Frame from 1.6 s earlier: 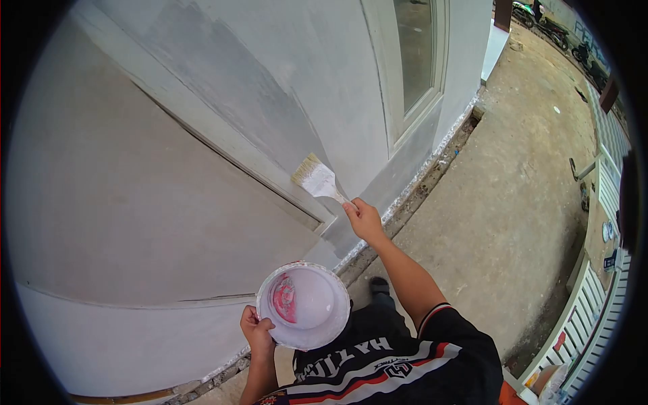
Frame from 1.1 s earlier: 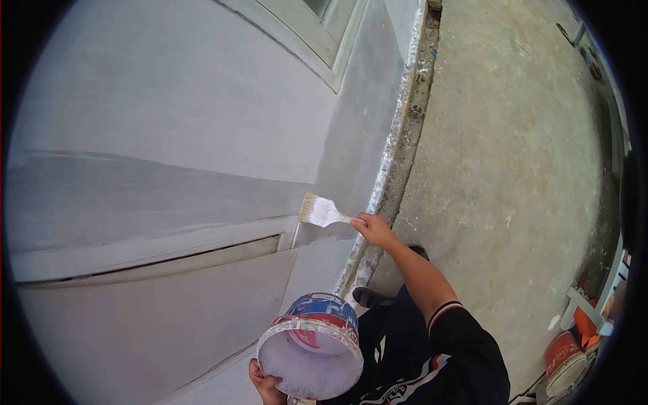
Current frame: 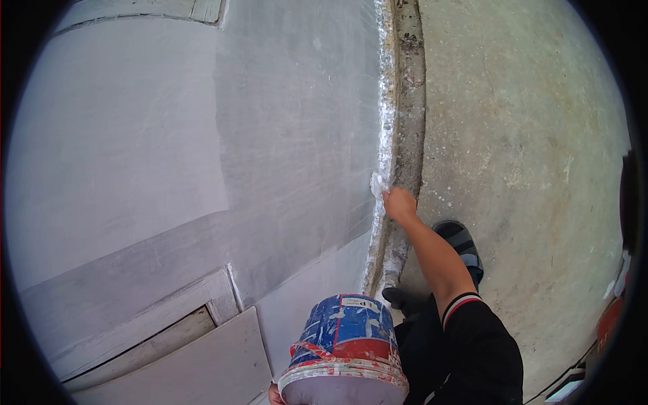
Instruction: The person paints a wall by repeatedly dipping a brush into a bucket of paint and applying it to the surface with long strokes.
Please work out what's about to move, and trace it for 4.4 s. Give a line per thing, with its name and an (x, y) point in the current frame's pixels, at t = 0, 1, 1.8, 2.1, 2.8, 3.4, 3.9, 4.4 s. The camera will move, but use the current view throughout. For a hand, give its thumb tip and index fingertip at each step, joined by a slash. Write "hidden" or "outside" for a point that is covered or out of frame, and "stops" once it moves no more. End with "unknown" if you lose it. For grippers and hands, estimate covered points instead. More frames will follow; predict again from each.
wide paintbrush with wooden handle: (379, 185) hidden hidden hidden (113, 239) hidden hidden hidden
blue and red paint bucket: (343, 356) outside hidden hidden hidden hidden hidden hidden
left hand: outside/(282, 379) outside unknown

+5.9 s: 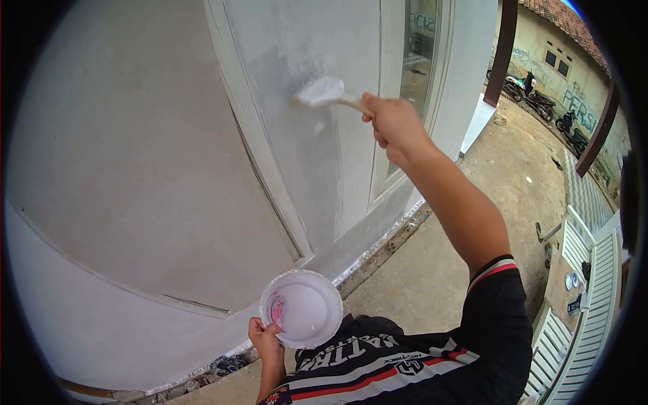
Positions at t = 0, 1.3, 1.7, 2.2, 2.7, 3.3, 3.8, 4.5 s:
wide paintbrush with wooden handle: (325, 92) (349, 104) (332, 188) (349, 234) (361, 164) (359, 238) (357, 193) (355, 235)
blue and red paint bucket: (301, 309) (301, 311) (306, 312) (320, 312) (338, 301) (340, 303) (347, 299) (348, 298)
left hand: (277, 327)/(264, 327) (276, 330)/(265, 330) (283, 334)/(272, 331) (304, 334)/(293, 331) (321, 322)/(311, 317) (329, 322)/(317, 316) (336, 316)/(323, 309) (341, 313)/(327, 307)
right hand: (365, 96)/(368, 119) (384, 131)/(380, 152) (356, 205)/(354, 214) (358, 242)/(359, 251) (387, 187)/(383, 194) (367, 247)/(368, 254) (374, 216)/(373, 223) (363, 245)/(364, 253)

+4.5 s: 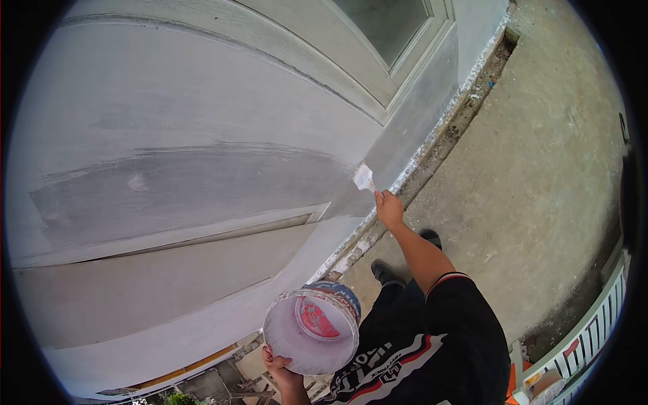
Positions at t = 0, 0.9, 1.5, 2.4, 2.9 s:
wide paintbrush with wooden handle: (364, 178) (355, 182) (358, 180) (123, 228) (301, 186)
blue and red paint bucket: (313, 328) (316, 324) (316, 324) (300, 345) (284, 342)
left hand: (287, 360)/(276, 351) (290, 357)/(280, 344) (291, 356)/(280, 348) (283, 367)/(272, 365) (273, 356)/(264, 358)
right hand: (377, 193)/(383, 201) (376, 201)/(381, 209) (374, 198)/(379, 207) (202, 283)/(231, 288) (326, 199)/(337, 208)

